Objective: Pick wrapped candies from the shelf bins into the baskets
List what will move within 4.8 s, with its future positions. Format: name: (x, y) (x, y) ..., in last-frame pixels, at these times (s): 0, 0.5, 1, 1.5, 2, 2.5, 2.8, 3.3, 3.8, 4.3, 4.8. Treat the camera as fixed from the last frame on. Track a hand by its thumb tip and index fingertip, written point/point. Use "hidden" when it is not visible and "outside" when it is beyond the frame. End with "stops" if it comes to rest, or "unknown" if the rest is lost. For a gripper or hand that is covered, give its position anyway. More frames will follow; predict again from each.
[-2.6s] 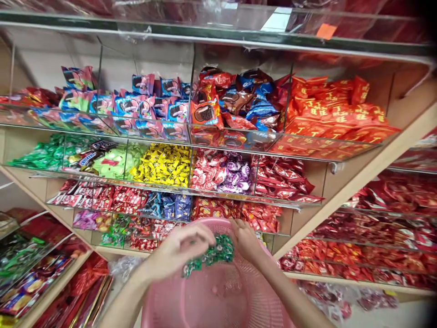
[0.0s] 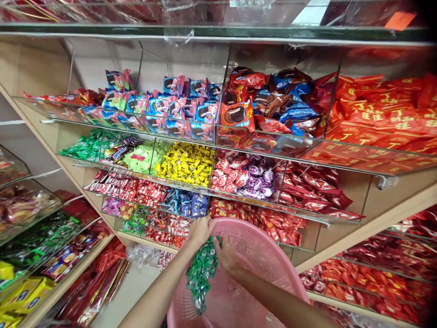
pink plastic basket: (236, 290) (236, 292) (236, 275) (237, 268) (238, 267) (239, 279) (236, 280) (233, 271) (234, 266) (238, 272) (240, 279)
bunch of green wrapped candies: (201, 272) (202, 270) (202, 268) (204, 262) (204, 262) (203, 270) (203, 271) (204, 262) (205, 260) (205, 265) (205, 271)
purple wrapped candies: hidden hidden hidden hidden (254, 174) (257, 200) (228, 240) (227, 246) stops
purple wrapped candies: hidden hidden hidden hidden hidden hidden hidden hidden hidden (258, 179) (237, 239)

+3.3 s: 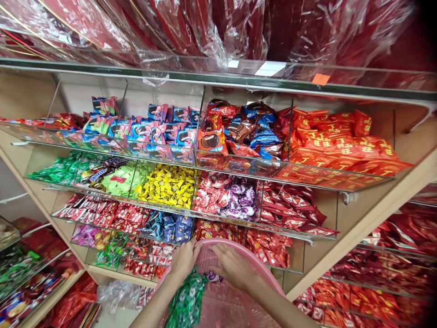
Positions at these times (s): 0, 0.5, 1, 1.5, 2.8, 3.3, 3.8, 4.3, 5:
pink plastic basket: (218, 308) (221, 301) (225, 309) (227, 318) (225, 309) (225, 309) (226, 317) stops
bunch of green wrapped candies: (186, 299) (188, 297) (188, 303) (187, 312) (187, 304) (187, 305) (187, 313) stops
purple wrapped candies: hidden hidden (237, 201) (224, 267) (225, 275) (225, 276) (225, 275) hidden hidden
purple wrapped candies: hidden hidden hidden hidden hidden (232, 209) (226, 239) (219, 262) (213, 288)
right hand: (213, 266)/(208, 250) (239, 191)/(233, 180) (238, 207)/(233, 192) (229, 273)/(219, 257) (233, 217)/(232, 208) (229, 214)/(229, 203) (225, 246)/(220, 228) unknown

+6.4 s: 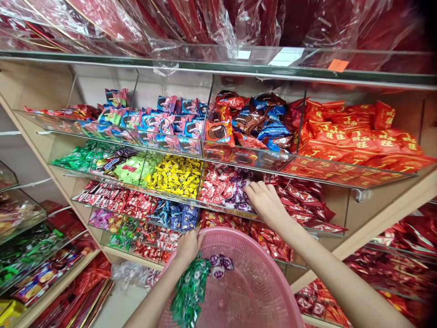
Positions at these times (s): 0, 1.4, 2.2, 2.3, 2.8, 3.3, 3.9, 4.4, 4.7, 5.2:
purple wrapped candies: (246, 190) (219, 250) stops
purple wrapped candies: hidden hidden hidden hidden (251, 195) (232, 249) (228, 254) (228, 253) (232, 256) (232, 257)
right hand: (251, 196)/(247, 195) (224, 229)/(221, 223) unknown

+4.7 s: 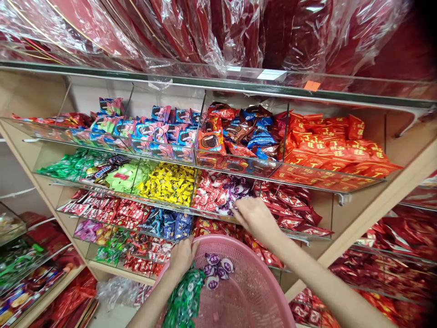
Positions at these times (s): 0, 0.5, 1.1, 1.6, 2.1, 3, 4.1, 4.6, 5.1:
purple wrapped candies: hidden hidden (242, 199) (220, 266) (217, 264) hidden hidden hidden hidden
right hand: (234, 212)/(236, 213) (243, 206)/(240, 203) (246, 202)/(243, 203) (219, 269)/(214, 259) (220, 271)/(213, 262) unknown

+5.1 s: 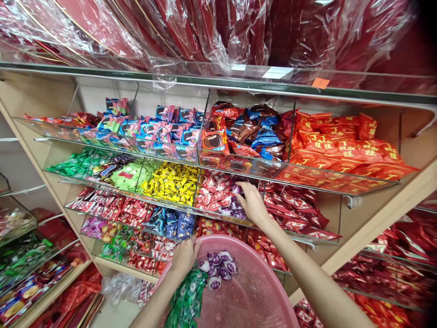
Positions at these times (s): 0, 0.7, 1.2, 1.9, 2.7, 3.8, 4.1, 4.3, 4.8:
pink plastic basket: (223, 304) (224, 313) (224, 308) (223, 304) (223, 307) (223, 314) (223, 311) (223, 310) (222, 306)
purple wrapped candies: (238, 191) (230, 266) (228, 278) (234, 285) (234, 284) hidden hidden hidden hidden
purple wrapped candies: hidden hidden hidden hidden (242, 190) (235, 271) (235, 273) (234, 272) (238, 274)
right hand: (238, 193)/(235, 185) (232, 270)/(223, 258) (231, 286)/(226, 286) (240, 204)/(239, 206) (244, 190)/(241, 191) (239, 277)/(235, 272) (243, 274)/(239, 270) (245, 274)/(240, 270) (236, 221)/(235, 219)

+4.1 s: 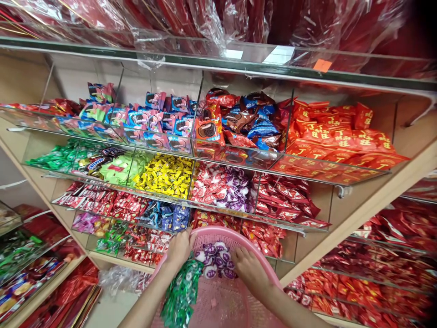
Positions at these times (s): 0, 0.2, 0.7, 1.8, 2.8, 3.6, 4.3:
pink plastic basket: (218, 298) (218, 297) (217, 293) (216, 288) (215, 286) (217, 288) (217, 289)
bunch of green wrapped candies: (182, 292) (182, 291) (182, 287) stops
right hand: (237, 262)/(233, 259) (239, 263)/(234, 259) (231, 213)/(230, 211) (221, 195)/(220, 182) (215, 171)/(215, 165) (229, 193)/(230, 186) (229, 198)/(227, 185)

